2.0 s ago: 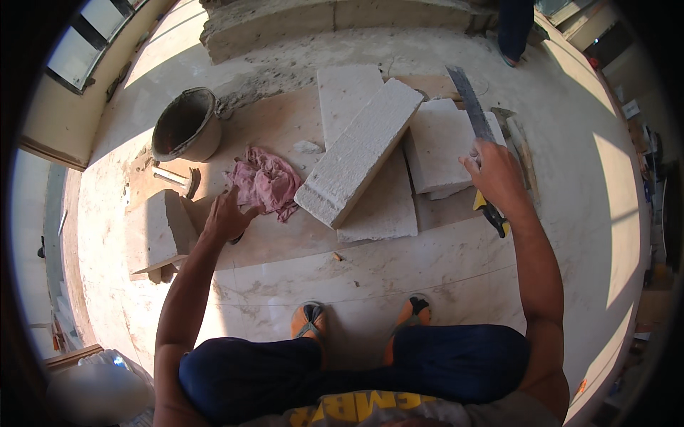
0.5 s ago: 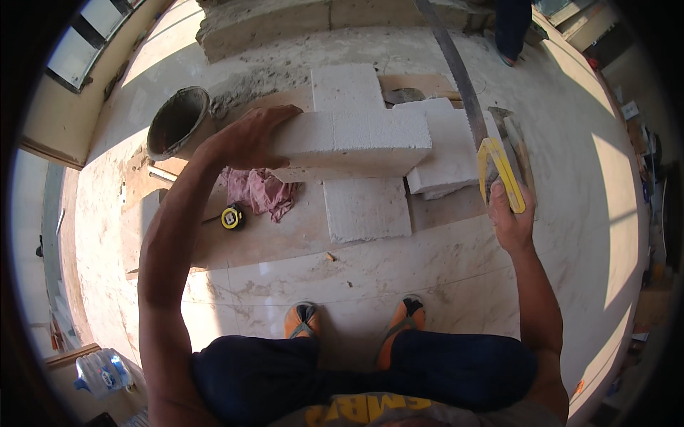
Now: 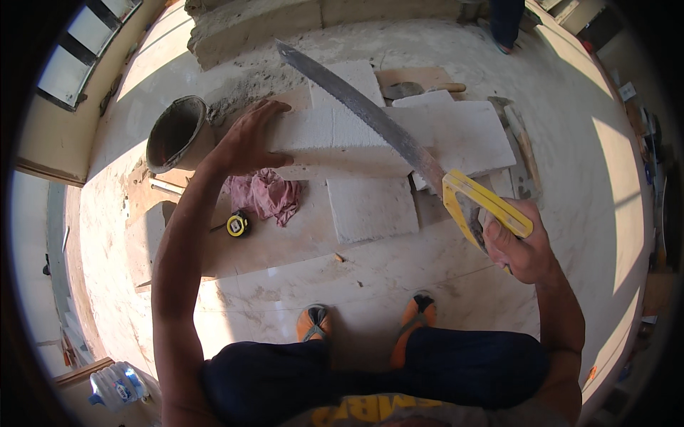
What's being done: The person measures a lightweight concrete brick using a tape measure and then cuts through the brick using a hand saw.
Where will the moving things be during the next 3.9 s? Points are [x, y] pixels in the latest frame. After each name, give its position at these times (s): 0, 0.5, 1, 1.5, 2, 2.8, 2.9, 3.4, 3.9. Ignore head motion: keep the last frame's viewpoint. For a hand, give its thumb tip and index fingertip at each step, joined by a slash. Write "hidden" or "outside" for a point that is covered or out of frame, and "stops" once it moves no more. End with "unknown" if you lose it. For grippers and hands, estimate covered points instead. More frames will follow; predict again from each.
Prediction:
hand saw with yellow handle: [415, 156] [417, 163] [418, 125] [432, 105] [466, 87] [403, 156] [404, 160] [399, 152] [407, 166]
long white concrete brick: [344, 140] [344, 141] [351, 142] [354, 126] [362, 101] [366, 112] [369, 113] [363, 111] [362, 109]
left hand: [285, 159]/[286, 104] [297, 167]/[281, 107] [323, 194]/[287, 161] [347, 161]/[314, 139] [350, 133]/[322, 104] [338, 103]/[323, 121] [339, 102]/[325, 120] [322, 104]/[321, 121] [325, 109]/[317, 123]
right hand: [487, 224]/[488, 239] [474, 239]/[480, 247] [476, 211]/[479, 223] [477, 178]/[474, 196] [518, 179]/[521, 155] [437, 237]/[437, 201] [437, 242]/[439, 202] [429, 232]/[432, 198] [430, 271]/[436, 239]

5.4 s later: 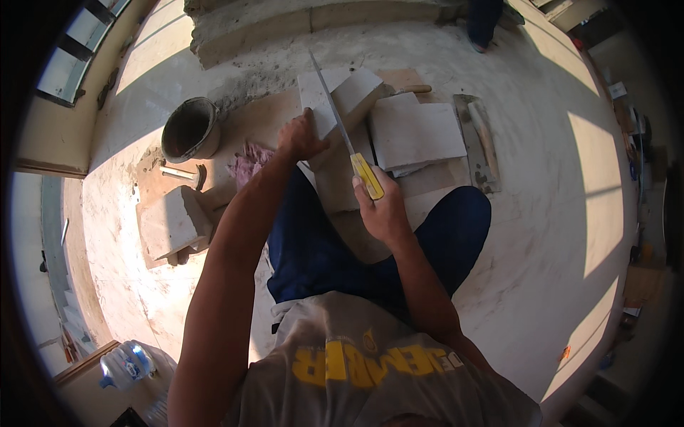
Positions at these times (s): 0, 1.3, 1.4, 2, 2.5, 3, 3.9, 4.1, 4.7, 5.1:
hand saw with yellow handle: [345, 137] [343, 123] [339, 122] [348, 151] [345, 142] [343, 127] [347, 149] [362, 185] [346, 131] [371, 186]
right hand: [355, 188]/[364, 187] [360, 193]/[369, 190] [349, 166]/[360, 167] [359, 202]/[371, 202] [355, 189]/[365, 191] [353, 165]/[365, 169] [360, 194]/[367, 193] [383, 244]/[387, 235] [360, 177]/[370, 179] [386, 241]/[393, 234]

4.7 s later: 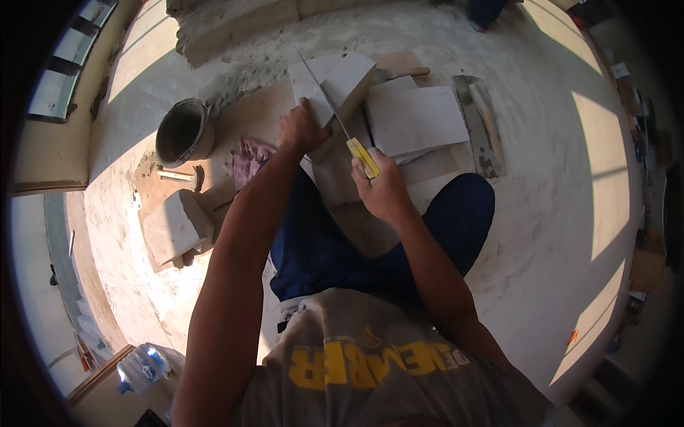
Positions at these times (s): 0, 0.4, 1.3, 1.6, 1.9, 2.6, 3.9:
hand saw with yellow handle: [341, 125] [369, 183] [352, 152] [348, 122] [370, 181] [349, 134] [336, 116]
left hand: [329, 132]/[302, 108] [326, 131]/[298, 106] [326, 128]/[301, 105] [334, 129]/[308, 104] [327, 130]/[301, 107] [330, 131]/[304, 107] [321, 115]/[299, 97]
right hand: [357, 172]/[369, 173] [387, 239]/[394, 231] [364, 202]/[375, 200] [352, 156]/[365, 157] [382, 234]/[391, 231] [360, 173]/[373, 174] [342, 139]/[355, 142]

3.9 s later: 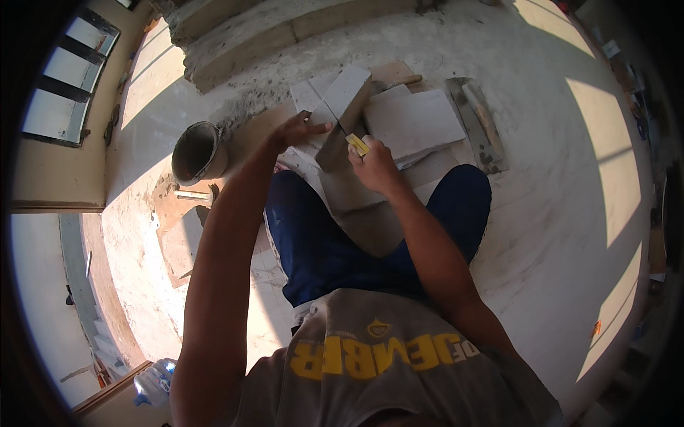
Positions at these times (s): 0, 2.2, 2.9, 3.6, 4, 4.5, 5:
hand saw with yellow handle: [341, 127] [359, 140] [356, 155] [368, 173] [371, 180] [366, 171] [364, 168]
long white concrete brick: [338, 112] [351, 106] [339, 108] stops
left hand: [328, 128]/[308, 114] [339, 139]/[315, 121] [332, 138]/[311, 121] [335, 140]/[321, 101] [336, 140]/[329, 104] stops
right hand: [348, 147]/[360, 149] [363, 172]/[375, 173] [365, 188]/[378, 190] [382, 208]/[391, 211] [384, 224]/[394, 223] [380, 212]/[389, 214] [377, 207]/[387, 209]

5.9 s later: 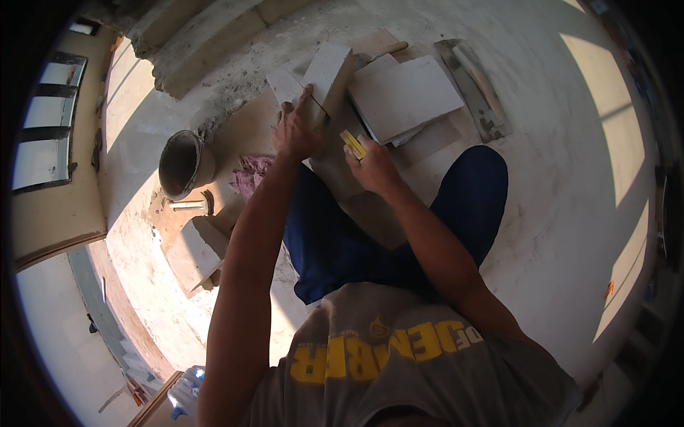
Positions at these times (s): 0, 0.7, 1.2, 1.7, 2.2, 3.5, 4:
hand saw with yellow handle: [339, 127] [360, 167] [360, 163] [352, 154] [352, 150] [349, 137] [347, 136]
left hand: [323, 124]/[309, 85] [311, 132]/[300, 92] [315, 131]/[303, 90] stops
right hand: [347, 151]/[358, 152] [380, 208]/[388, 206] [379, 202]/[387, 200] [371, 192]/[375, 187] [372, 185]/[377, 180] [365, 167]/[373, 167] [362, 163]/[369, 164]

